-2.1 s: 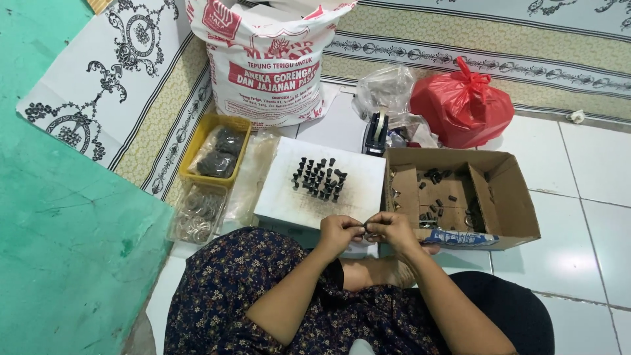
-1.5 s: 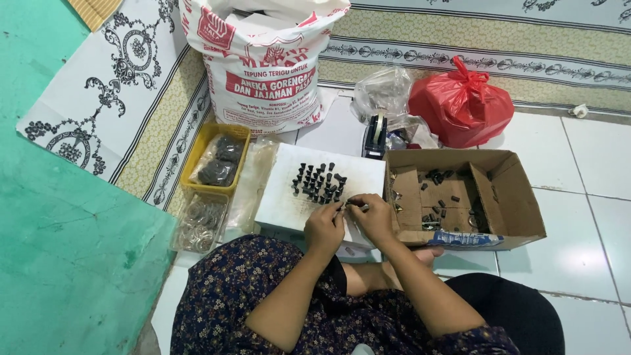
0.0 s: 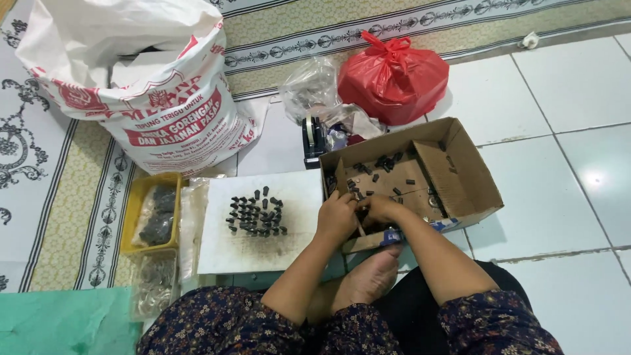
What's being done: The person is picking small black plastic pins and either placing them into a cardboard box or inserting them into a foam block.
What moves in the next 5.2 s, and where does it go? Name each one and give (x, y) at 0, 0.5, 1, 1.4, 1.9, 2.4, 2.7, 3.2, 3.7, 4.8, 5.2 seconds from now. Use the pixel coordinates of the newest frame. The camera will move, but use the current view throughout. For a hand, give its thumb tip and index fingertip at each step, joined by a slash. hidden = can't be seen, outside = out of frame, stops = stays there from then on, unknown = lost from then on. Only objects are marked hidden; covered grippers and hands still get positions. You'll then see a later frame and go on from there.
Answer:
small black plastic pin: hidden hidden hidden hidden hidden (388, 183) (375, 190) (374, 199) (377, 201) (353, 225) (353, 231)
left hand: (349, 208)/(354, 207) (351, 210)/(355, 210) (350, 210)/(355, 212) (364, 206)/(360, 205) (379, 204)/(383, 200) (391, 192)/(382, 181) (378, 193)/(373, 187) (373, 208)/(370, 200) (376, 208)/(372, 205) (349, 231)/(347, 224) (349, 237)/(346, 229)
right hand: (361, 227)/(358, 209) (356, 209)/(350, 193) (379, 216)/(372, 205) (407, 191)/(404, 171) (410, 189)/(404, 180) (393, 182)/(394, 171) (381, 191)/(382, 184) (378, 199)/(382, 193) (382, 199)/(383, 196) (361, 225)/(358, 221) (356, 232)/(359, 229)

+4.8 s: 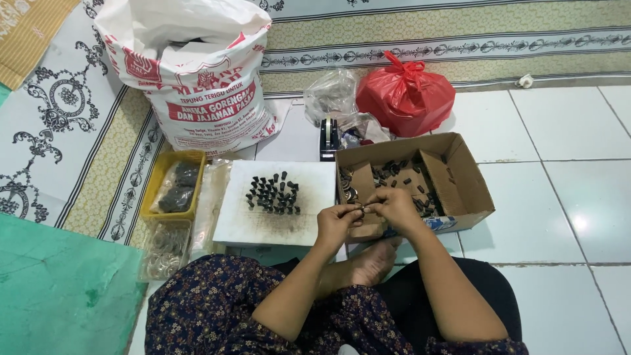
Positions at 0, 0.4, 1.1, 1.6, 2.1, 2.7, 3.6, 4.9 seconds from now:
small black plastic pin: (363, 208) (362, 214) (360, 217) (334, 203) (295, 194) hidden hidden hidden
left hand: (358, 213)/(357, 208) (357, 219)/(355, 212) (357, 219)/(355, 215) (329, 207)/(329, 203) (294, 200)/(290, 190) (355, 189)/(357, 180) (397, 212)/(396, 198) (397, 193)/(390, 186)
right hand: (371, 209)/(368, 204) (365, 215)/(367, 213) (360, 219)/(364, 218) (336, 206)/(337, 203) (304, 199)/(302, 194) (389, 182)/(386, 171) (413, 201)/(412, 203) (392, 187)/(397, 174)

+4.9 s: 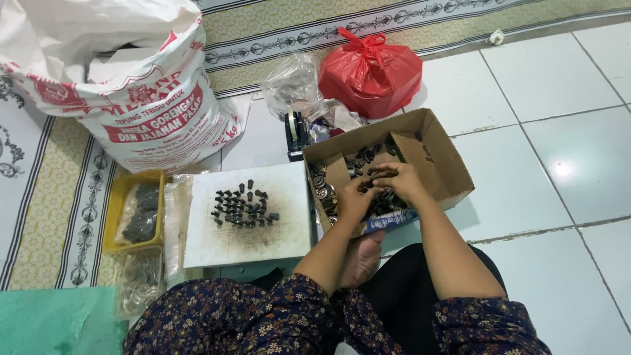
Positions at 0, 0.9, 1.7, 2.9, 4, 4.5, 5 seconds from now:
small black plastic pin: (369, 180) (370, 188) (345, 230) (325, 247) (278, 203) hidden hidden
left hand: (377, 189)/(369, 181) (369, 193)/(370, 188) (346, 236)/(344, 229) (321, 252)/(323, 245) (276, 206)/(275, 198) (352, 195)/(355, 189) (376, 204)/(378, 196)
right hand: (370, 183)/(375, 167) (373, 188)/(379, 183) (345, 226)/(346, 222) (330, 250)/(329, 240) (288, 209)/(286, 204) (393, 180)/(393, 174) (399, 190)/(398, 189)

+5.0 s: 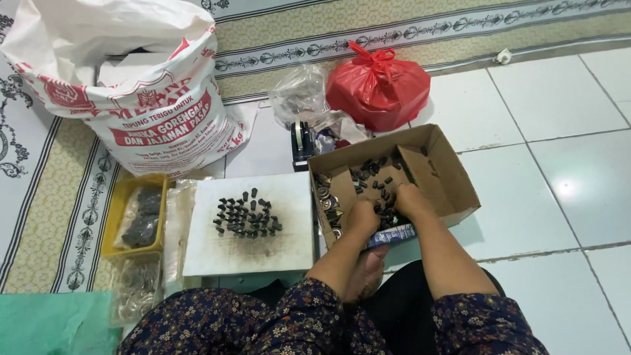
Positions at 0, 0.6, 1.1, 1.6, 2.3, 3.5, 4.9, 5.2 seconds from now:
small black plastic pin: hidden (370, 198) (362, 195) (359, 199) (335, 235) (329, 249) hidden hidden
left hand: (375, 214)/(377, 206) (374, 202)/(372, 197) (371, 195)/(367, 194) (370, 200)/(367, 195) (336, 241)/(330, 234) (324, 253)/(320, 248) (345, 196)/(343, 189) (381, 210)/(378, 212)
right hand: (398, 201)/(398, 200) (388, 200)/(389, 194) (391, 198)/(393, 193) (399, 196)/(401, 204) (343, 235)/(344, 229) (332, 249)/(333, 245) (362, 186)/(359, 179) (400, 200)/(400, 199)

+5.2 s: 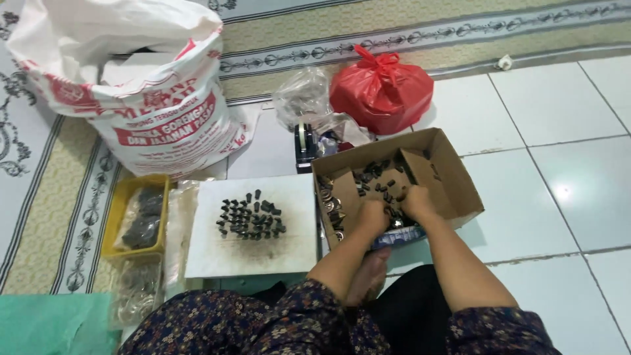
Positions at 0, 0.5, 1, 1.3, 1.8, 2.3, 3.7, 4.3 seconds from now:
small black plastic pin: hidden hidden hidden (379, 184) (341, 213) (325, 240) (282, 203) (278, 199)
left hand: (384, 210)/(382, 212) (380, 203)/(375, 200) (382, 196)/(382, 200) (382, 189)/(377, 178) (341, 221)/(337, 212) (322, 246)/(320, 239) (276, 210)/(275, 203) (283, 202)/(281, 193)
right hand: (403, 200)/(404, 199) (404, 191)/(404, 199) (404, 186)/(405, 183) (400, 186)/(405, 181) (350, 216)/(351, 211) (330, 245)/(331, 240) (291, 201)/(290, 196) (327, 193)/(321, 181)

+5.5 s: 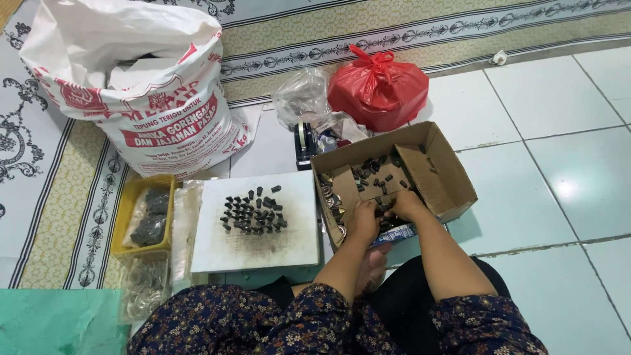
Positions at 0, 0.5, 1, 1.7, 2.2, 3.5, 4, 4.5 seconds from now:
small black plastic pin: hidden hidden hidden hidden (373, 197) (329, 254) stops
left hand: (379, 217)/(376, 211) (375, 219)/(372, 202) (375, 220)/(373, 207) (375, 217)/(372, 200) (376, 200)/(370, 195) (329, 259)/(326, 259) (322, 254)/(327, 249) (322, 252)/(326, 248)
right hand: (389, 214)/(392, 206) (388, 205)/(392, 208) (389, 201)/(390, 210) (381, 207)/(383, 208) (378, 198)/(379, 194) (334, 239)/(332, 239) (327, 241)/(327, 239) (324, 244)/(325, 247)

